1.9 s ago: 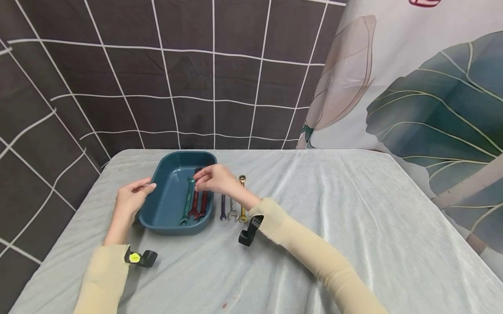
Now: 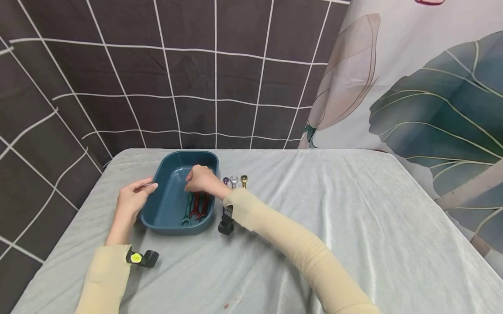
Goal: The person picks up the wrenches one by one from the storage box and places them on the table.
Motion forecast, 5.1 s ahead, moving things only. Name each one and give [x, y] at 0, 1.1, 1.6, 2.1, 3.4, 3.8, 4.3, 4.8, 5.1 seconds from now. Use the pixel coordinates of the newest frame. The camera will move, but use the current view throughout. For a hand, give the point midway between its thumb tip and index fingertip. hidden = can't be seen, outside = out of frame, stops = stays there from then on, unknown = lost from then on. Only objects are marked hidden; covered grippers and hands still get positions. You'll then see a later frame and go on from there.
green combination wrench: [189, 201] [189, 201] [186, 200] [185, 200] [183, 201] [183, 201] [180, 200] stops
right hand: [189, 190] [194, 189] [186, 192] [184, 193] [180, 195] stops

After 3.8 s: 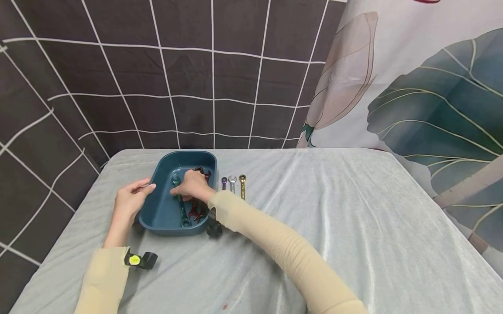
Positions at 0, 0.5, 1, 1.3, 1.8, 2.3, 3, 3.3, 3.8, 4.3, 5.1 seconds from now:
green combination wrench: [181, 201] [178, 201] [176, 200] [176, 200] [175, 198] [177, 194] [181, 191] [186, 188] [192, 183] [200, 179] [208, 173]
right hand: [177, 194] [178, 193] [176, 194] [175, 193] [172, 191] [175, 185] [179, 183] [184, 181] [191, 174] [198, 172] [209, 164]

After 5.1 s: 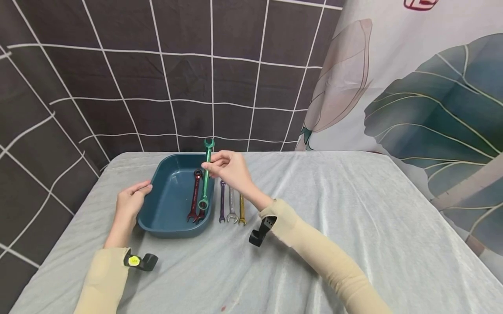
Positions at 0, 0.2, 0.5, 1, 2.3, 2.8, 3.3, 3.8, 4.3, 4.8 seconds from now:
green combination wrench: [207, 174] [209, 173] [213, 174] [220, 175] [243, 185] [249, 187] [250, 191] [251, 194] stops
right hand: [208, 166] [210, 163] [213, 163] [221, 164] [245, 175] [250, 177] [250, 181] [252, 183] stops

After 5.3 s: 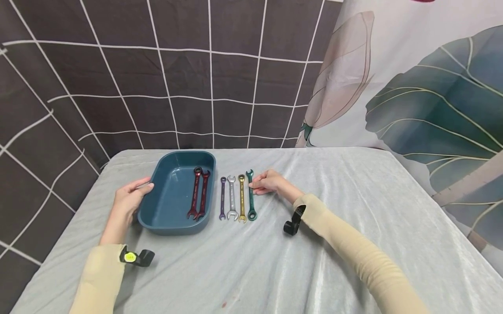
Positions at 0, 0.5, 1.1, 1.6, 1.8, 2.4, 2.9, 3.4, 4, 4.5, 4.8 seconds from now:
right hand: [253, 186] [253, 187] [255, 189] [256, 188] [255, 188] [250, 187] [241, 185] [232, 183] [220, 180] [208, 182] [201, 184]

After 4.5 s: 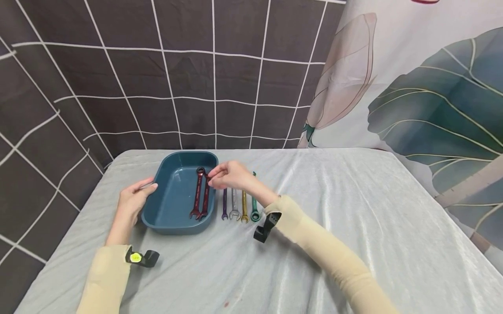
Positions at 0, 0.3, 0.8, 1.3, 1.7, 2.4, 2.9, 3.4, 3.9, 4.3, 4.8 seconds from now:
right hand: [211, 182] [204, 184] [200, 182] [197, 179] [197, 180] [195, 179] [194, 179] [199, 181] [199, 183] [200, 181] [194, 185]

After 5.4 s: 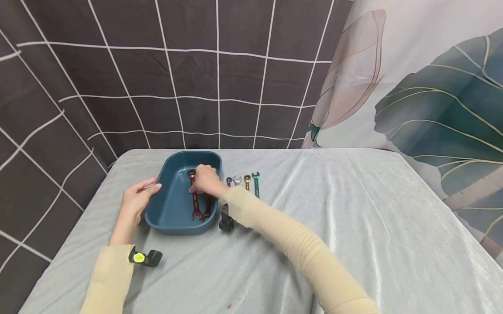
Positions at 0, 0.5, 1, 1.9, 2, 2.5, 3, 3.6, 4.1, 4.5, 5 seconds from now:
red combination wrench: [194, 194] [194, 195] [192, 197] [190, 197] [190, 197] [190, 196] [187, 193] [186, 187] [184, 188] [186, 189] [190, 187]
right hand: [194, 188] [195, 190] [193, 193] [192, 195] [192, 195] [189, 195] [186, 191] [183, 183] [181, 185] [183, 185] [187, 183]

